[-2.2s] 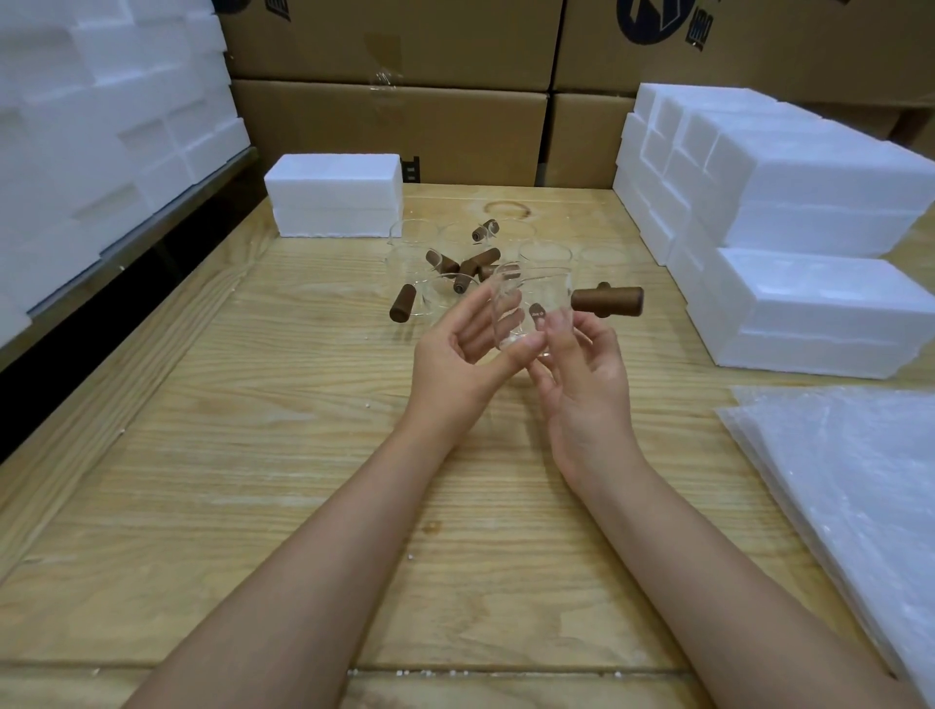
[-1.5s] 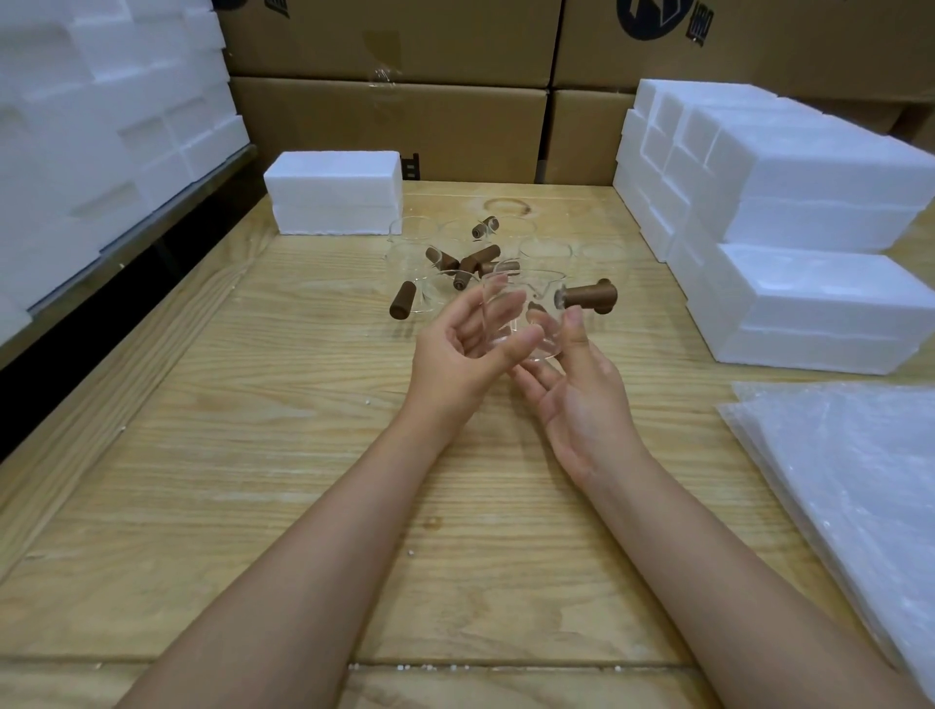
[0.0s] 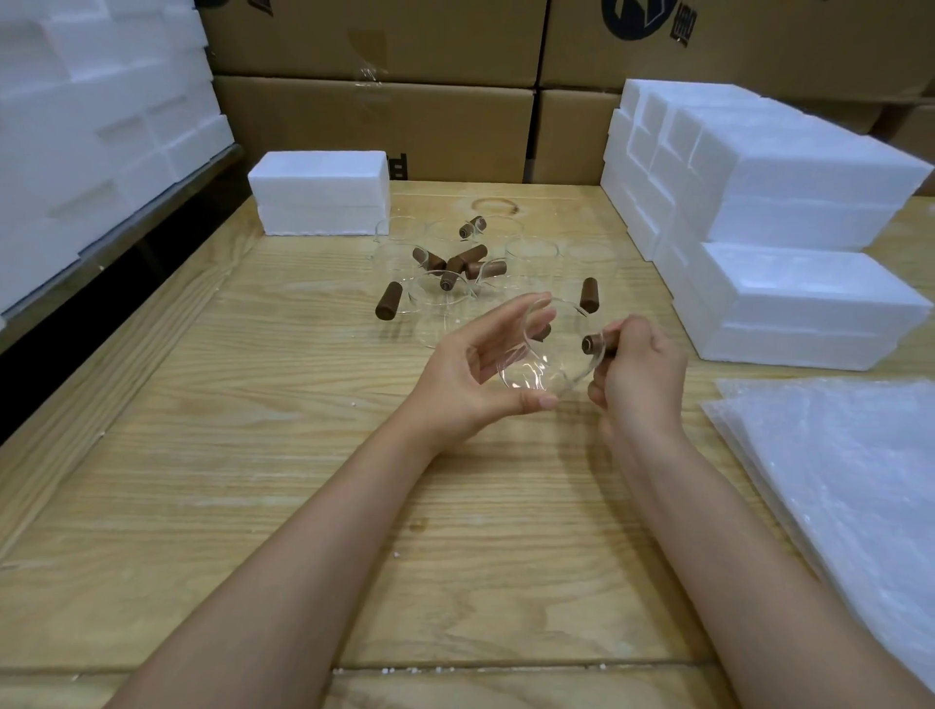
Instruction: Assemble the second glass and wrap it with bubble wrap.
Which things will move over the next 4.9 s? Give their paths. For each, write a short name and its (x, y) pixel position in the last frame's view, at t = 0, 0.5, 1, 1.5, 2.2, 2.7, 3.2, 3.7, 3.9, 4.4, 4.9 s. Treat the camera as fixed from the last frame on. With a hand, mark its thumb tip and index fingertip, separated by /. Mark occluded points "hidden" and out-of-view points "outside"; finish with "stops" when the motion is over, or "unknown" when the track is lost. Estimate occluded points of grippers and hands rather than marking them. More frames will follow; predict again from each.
glass cup with wooden handle: (549, 348) (534, 341) (511, 346) (498, 332) (505, 328) (532, 333) (511, 342) (521, 328) (520, 332) (533, 346) (527, 360)
left hand: (549, 411)/(541, 299) (522, 354)/(534, 307) (489, 313)/(531, 329) (468, 299)/(511, 297) (467, 288)/(512, 303) (540, 334)/(532, 301) (489, 303)/(553, 338) (503, 302)/(535, 323) (530, 339)/(518, 307) (546, 400)/(527, 300) (523, 411)/(517, 326)
right hand: (621, 335)/(604, 339) (641, 295)/(620, 331) (514, 328)/(528, 309) (516, 312)/(523, 325) (526, 328)/(542, 318) (630, 290)/(597, 313) (525, 320)/(545, 312) (557, 301)/(576, 304) (595, 295)/(580, 318) (582, 334)/(568, 344) (582, 343)/(571, 335)

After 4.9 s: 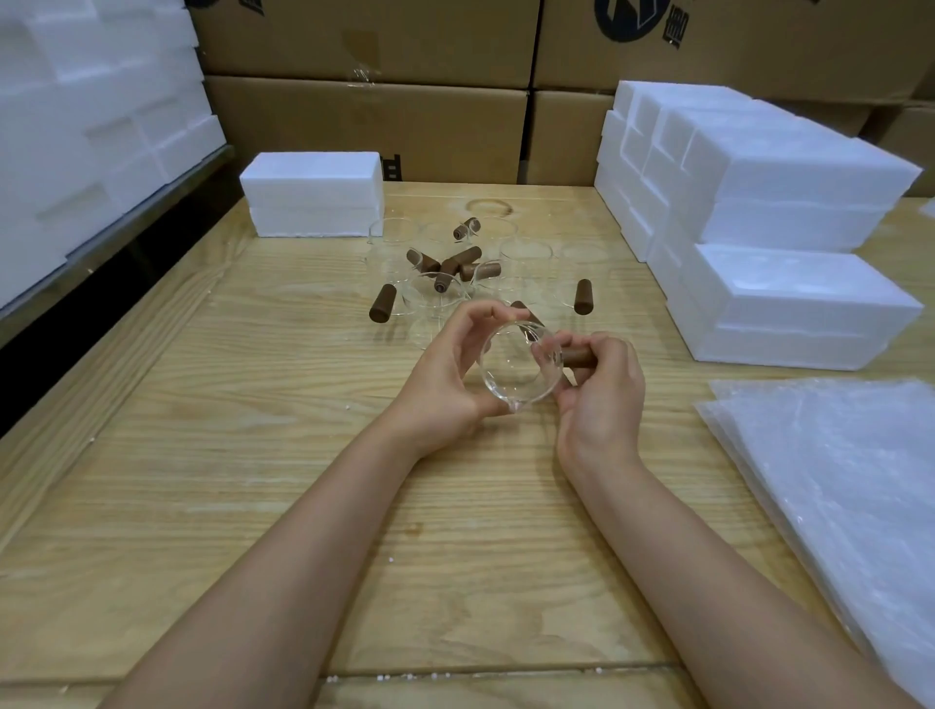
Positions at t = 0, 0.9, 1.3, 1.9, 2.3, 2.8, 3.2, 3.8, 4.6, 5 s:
glass cup with wooden handle: (522, 363) (518, 355) (529, 364) (507, 381) (513, 383) (516, 389) (517, 393) (512, 399) (512, 398) (511, 416)
bubble wrap bag: hidden hidden hidden hidden hidden hidden hidden (532, 316) (523, 335) (534, 326)
left hand: (518, 413)/(511, 329) (543, 411)/(508, 319) (535, 416)/(512, 331) (519, 420)/(499, 336) (521, 430)/(501, 354) (520, 430)/(505, 359) (520, 430)/(507, 356) (489, 330)/(436, 315) (437, 250)/(442, 252) (447, 242)/(448, 237)
right hand: (577, 345)/(565, 338) (601, 310)/(591, 323) (599, 332)/(587, 339) (564, 341)/(556, 364) (785, 300)/(849, 307) unknown

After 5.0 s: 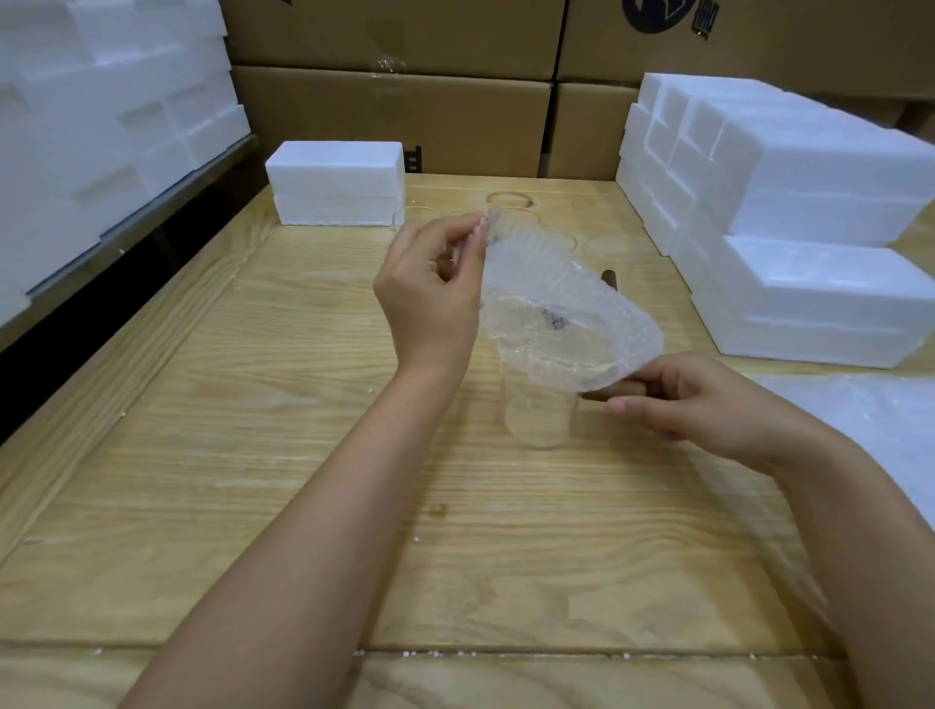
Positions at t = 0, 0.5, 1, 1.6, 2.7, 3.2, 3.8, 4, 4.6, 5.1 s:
glass cup with wooden handle: (541, 398) (549, 384) (569, 325) (618, 329) (596, 312) (555, 316) (501, 293) (508, 304) (555, 338) (544, 354)
bubble wrap bag: (562, 310) (559, 333) (583, 331) (615, 318) (634, 319) (583, 315) (569, 264) (573, 271) (600, 279) (574, 295)
left hand: (477, 224)/(477, 219) (499, 258)/(497, 253) (554, 259)/(555, 251) (476, 216)/(458, 195) (596, 330)/(558, 278) (599, 292)/(544, 264) (545, 258)/(517, 250) (553, 273)/(515, 252) (564, 330)/(558, 306) (518, 287)/(533, 287)
right hand: (600, 408)/(586, 411) (644, 382)/(597, 361) (607, 340)/(607, 313) (660, 310)/(660, 331) (662, 301)/(654, 297) (595, 346)/(585, 361) (724, 285)/(622, 272) (576, 294)/(554, 296) (637, 258)/(619, 272) (618, 260)/(602, 291)

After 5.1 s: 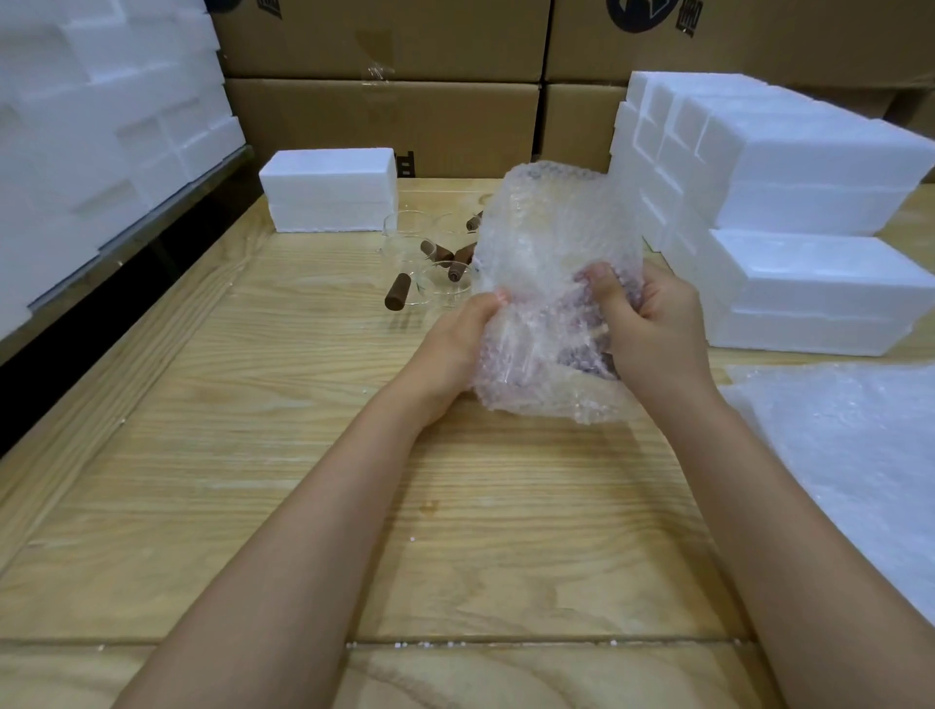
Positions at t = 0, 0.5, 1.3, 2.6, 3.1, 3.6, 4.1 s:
glass cup with wooden handle: (529, 351) (527, 348) (530, 364) (542, 351) (566, 336) (515, 310) (503, 327)
bubble wrap bag: (558, 292) (571, 275) (539, 335) (545, 351) (566, 339) (524, 310) (512, 327)
left hand: (503, 286)/(521, 286) (514, 278)/(518, 275) (525, 343)/(554, 319) (526, 356)/(552, 297) (561, 381)/(548, 260) (545, 335)/(506, 287) (481, 302)/(503, 303)
right hand: (599, 257)/(584, 287) (622, 240)/(587, 268) (522, 339)/(544, 289) (541, 336)/(541, 282) (573, 334)/(562, 319) (572, 304)/(581, 289) (550, 307)/(557, 306)

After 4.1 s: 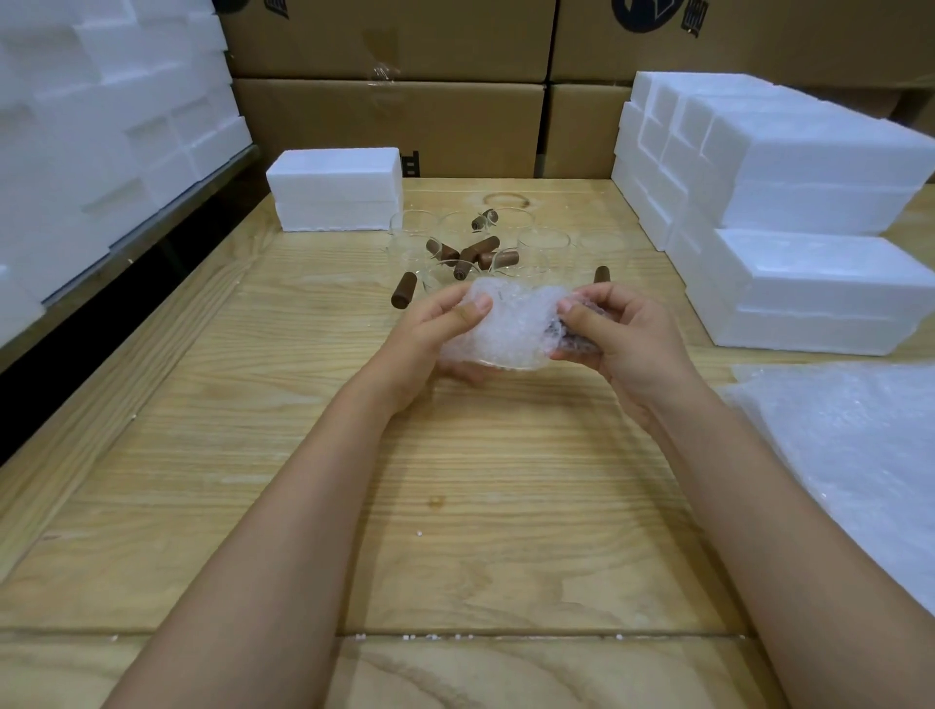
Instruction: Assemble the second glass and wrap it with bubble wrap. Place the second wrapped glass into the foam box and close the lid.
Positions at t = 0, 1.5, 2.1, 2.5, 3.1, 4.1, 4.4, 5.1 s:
glass cup with wooden handle: (508, 326) (337, 324) stops
bubble wrap bag: (517, 326) (345, 321) stops
white foam box lid: (825, 272) (825, 272) hidden hidden (526, 322) (546, 430) (539, 437) (554, 433)
white foam box base: (811, 327) (811, 327) hidden hidden (529, 394) (525, 334) stops

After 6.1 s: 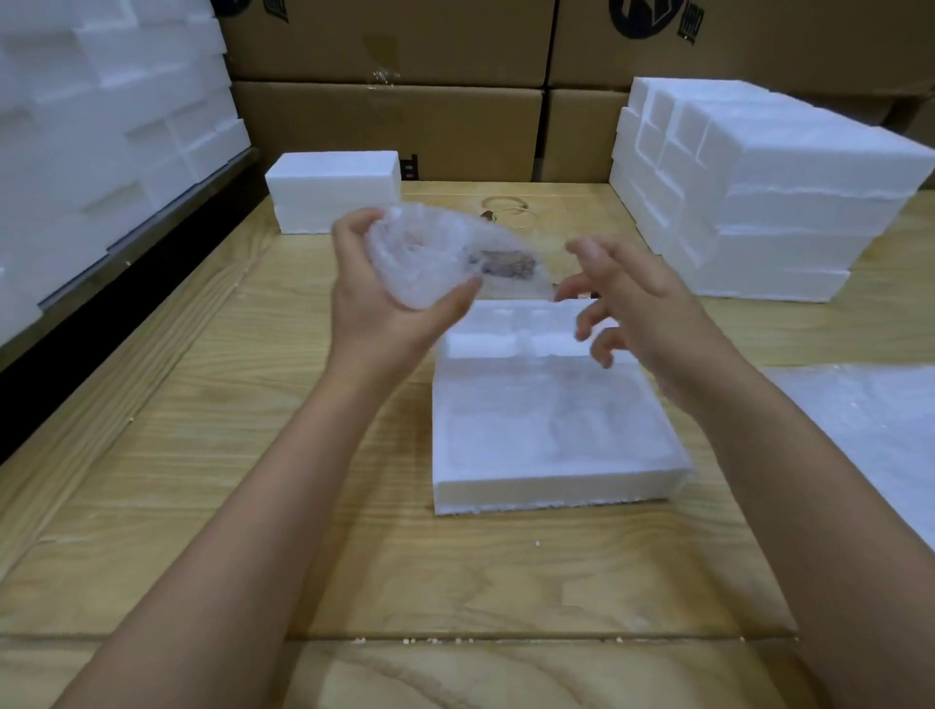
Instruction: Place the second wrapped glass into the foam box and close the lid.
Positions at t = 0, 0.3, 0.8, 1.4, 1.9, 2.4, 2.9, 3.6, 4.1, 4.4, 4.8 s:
glass cup with wooden handle: (424, 259) (512, 291) (508, 288) (520, 287) (508, 295) (493, 283) (487, 321) stops
bubble wrap bag: (443, 257) (527, 289) (527, 287) (535, 278) (521, 287) (506, 280) (497, 317) stops
white foam box lid: (555, 434) (555, 434) (555, 434) (555, 434) (555, 434) (555, 434) (555, 434) (555, 436) (548, 368) (539, 240) (529, 223)
left hand: (477, 279)/(389, 218) (549, 342)/(491, 243) (501, 343)/(487, 239) (487, 292)/(495, 249) (471, 262)/(470, 244) (453, 295)/(462, 234) (448, 330)/(466, 302) (457, 338)/(403, 390) (421, 285)/(386, 298) (412, 169)/(399, 148) (412, 191)/(417, 178)
right hand: (573, 246)/(558, 256) (585, 278)/(574, 283) (586, 296)/(583, 266) (617, 263)/(609, 294) (602, 261)/(600, 321) (572, 275)/(553, 270) (552, 309)/(534, 311) (634, 360)/(667, 421) (647, 265)/(657, 340) (673, 147)/(657, 219) (638, 210)/(641, 180)

